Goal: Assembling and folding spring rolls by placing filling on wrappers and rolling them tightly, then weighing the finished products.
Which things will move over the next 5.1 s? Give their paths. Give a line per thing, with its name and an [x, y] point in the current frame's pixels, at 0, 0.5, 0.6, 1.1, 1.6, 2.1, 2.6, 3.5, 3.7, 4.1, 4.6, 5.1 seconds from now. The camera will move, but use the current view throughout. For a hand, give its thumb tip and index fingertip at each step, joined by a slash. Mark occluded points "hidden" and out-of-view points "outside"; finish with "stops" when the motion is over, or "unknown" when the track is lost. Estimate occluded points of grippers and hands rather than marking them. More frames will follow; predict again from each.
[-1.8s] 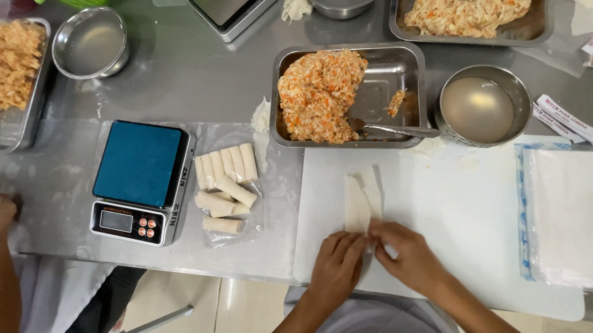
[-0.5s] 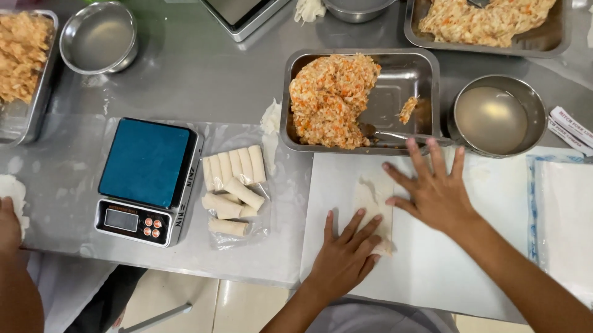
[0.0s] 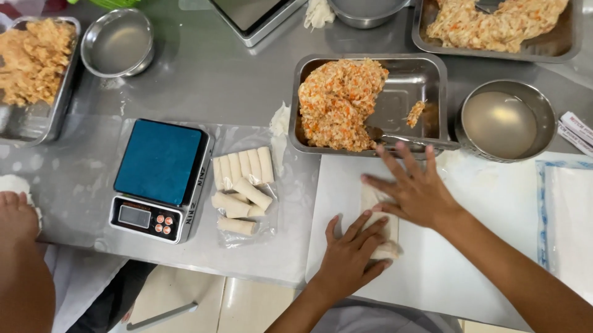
hand-rolled spring roll: [381, 227] [378, 226] [376, 226] [377, 215] [376, 208] [373, 206] [375, 197] [375, 176] [376, 196] [356, 193] [243, 204] hidden
bunch of loose spring rolls: [241, 205] [241, 205] [241, 205] [241, 205] [241, 205] [241, 205] [241, 205] [241, 205] [241, 205] [241, 205] [241, 205] [235, 217]
left hand: [389, 259]/[381, 241] [368, 253]/[374, 239] [364, 251]/[369, 239] [367, 236]/[373, 229] [362, 212]/[361, 216] [364, 206]/[366, 202] [369, 200]/[370, 193] [362, 181]/[367, 171] [364, 201]/[371, 192] [343, 184]/[352, 175] [206, 242]/[205, 221] [221, 233]/[199, 236]
right hand: [370, 211]/[359, 173] [374, 268]/[377, 238] [386, 252]/[382, 242] [387, 245]/[376, 232] [380, 232]/[375, 226] [385, 208]/[379, 202] [383, 202]/[378, 193] [388, 181]/[385, 171] [394, 202]/[385, 197] [366, 208]/[357, 183] [249, 213]/[245, 190] [236, 233]/[217, 201]

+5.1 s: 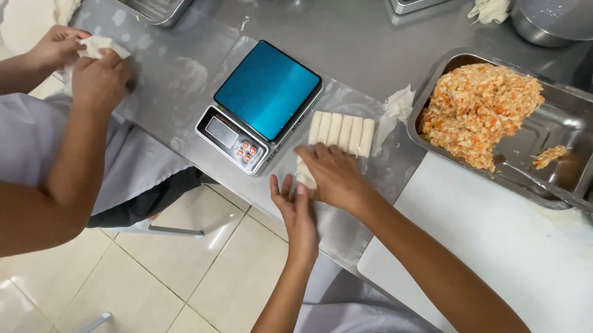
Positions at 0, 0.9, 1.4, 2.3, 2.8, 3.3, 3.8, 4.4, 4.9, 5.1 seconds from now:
clear plastic bag of spring rolls: [341, 139] [276, 133] [255, 75] [251, 77] stops
bunch of loose spring rolls: [307, 176] [394, 140] [391, 141] [338, 171] [376, 177] [380, 175] [342, 166] [260, 78] stops
left hand: [302, 185]/[271, 178] [262, 51]/[255, 54] [286, 115]/[285, 108] [331, 153]/[324, 144] [285, 75]/[272, 59] [284, 64]/[236, 35] [343, 164]/[338, 151] [270, 147]/[299, 153] [250, 76]/[248, 47] [269, 76]/[248, 53]
right hand: [306, 192]/[301, 154] [403, 116]/[393, 109] [399, 118]/[389, 107] [338, 150]/[342, 134] [360, 148]/[356, 144] [370, 140]/[365, 136] [352, 153]/[363, 128] [374, 137]/[351, 148] [366, 144]/[354, 141] [368, 148]/[361, 136]

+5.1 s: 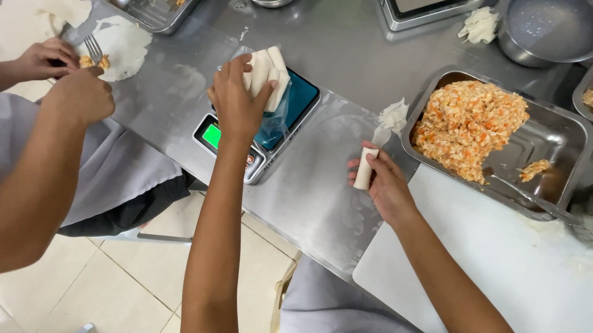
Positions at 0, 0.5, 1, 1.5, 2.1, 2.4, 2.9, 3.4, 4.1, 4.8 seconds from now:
clear plastic bag of spring rolls: [269, 83] [269, 83] [269, 83] [269, 83] [269, 83] [269, 83] [269, 83] [269, 83] [439, 225] [431, 229]
bunch of loose spring rolls: [267, 79] [267, 79] [267, 79] [267, 79] [267, 79] [267, 79] [284, 90] [366, 170] [493, 278] [500, 286]
left hand: [272, 83]/[252, 60] [293, 169]/[312, 158] [192, 124]/[182, 107] [215, 53]/[230, 53] [178, 60]/[187, 61] [211, 60]/[214, 56] [281, 89]/[268, 84] [338, 165]/[320, 138] [419, 169]/[434, 159] [506, 300]/[510, 285]
right hand: [369, 155]/[361, 144] [310, 177]/[311, 170] [323, 174]/[322, 168] [338, 172]/[334, 166] [331, 161]/[326, 156] [337, 79]/[313, 73] [273, 71]/[274, 82] [341, 176]/[358, 137] [487, 280]/[507, 265] [486, 300]/[481, 289]

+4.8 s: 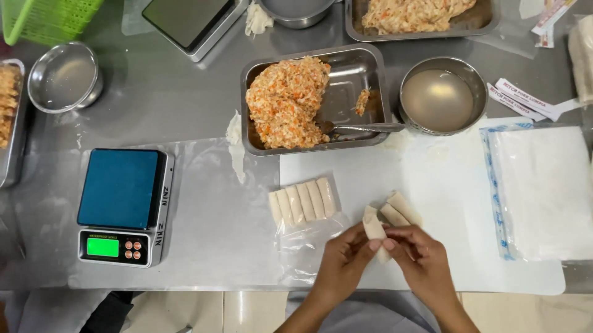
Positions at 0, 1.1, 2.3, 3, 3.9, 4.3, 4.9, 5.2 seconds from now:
bunch of loose spring rolls: [387, 225] [391, 226] [363, 240] [348, 256] [355, 255] [357, 256] [345, 259] [329, 260]
left hand: [380, 242]/[385, 223] [375, 248]/[379, 229] [358, 249]/[345, 206] [351, 229]/[357, 222] [361, 236]/[367, 221] [358, 236]/[367, 222] [364, 251]/[361, 226] [341, 242]/[338, 225]
right hand: [386, 242]/[383, 234] [437, 227]/[440, 215] [372, 262]/[373, 223] [422, 227]/[424, 209] [381, 266]/[374, 241] [385, 257]/[374, 247] [369, 274]/[359, 249] [382, 249]/[392, 231]

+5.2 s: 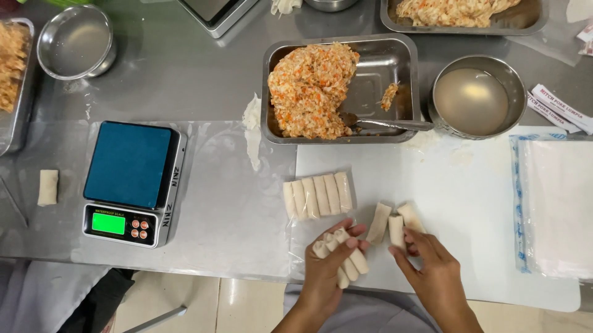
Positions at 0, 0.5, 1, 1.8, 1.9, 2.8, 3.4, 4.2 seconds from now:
bunch of loose spring rolls: [340, 256] [371, 260] [340, 254] [366, 248] [363, 249] [368, 258] [393, 256] [391, 255]
single spring roll: [397, 233] [399, 246] [356, 244] [383, 238] [381, 238] [423, 229] stops
single spring roll: [411, 218] [411, 218] [409, 218] [490, 223] [490, 223] [490, 223] [433, 251] [407, 243]
left hand: [355, 239]/[351, 221] [387, 245]/[387, 227] [345, 238]/[347, 221] [376, 234]/[380, 220] [375, 235]/[381, 222] [379, 240]/[380, 229] [412, 243]/[410, 224] [392, 228]/[405, 219]
right hand: [393, 250]/[405, 232] [405, 263]/[404, 238] [404, 226]/[423, 192] [388, 267]/[388, 229] [390, 257]/[386, 227] [422, 255]/[440, 230] [444, 253]/[437, 243] [413, 258]/[411, 229]

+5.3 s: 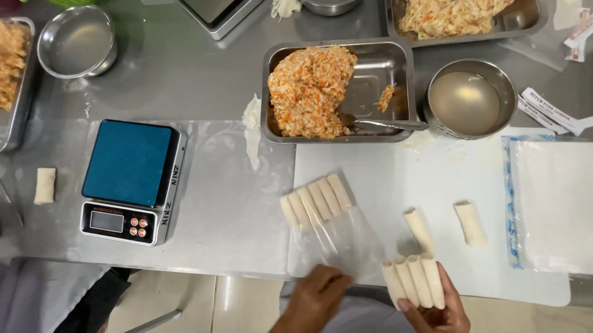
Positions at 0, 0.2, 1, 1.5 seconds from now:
bunch of loose spring rolls: [414, 281] [406, 297] [378, 266] [371, 255]
single spring roll: [433, 280] [423, 304] hidden hidden
left hand: [342, 282]/[350, 277] [366, 275]/[370, 257] [369, 278]/[382, 276] [373, 279]/[378, 279]
right hand: [401, 300]/[435, 266] [398, 319]/[411, 292] [375, 296]/[389, 253] [374, 286]/[385, 241]

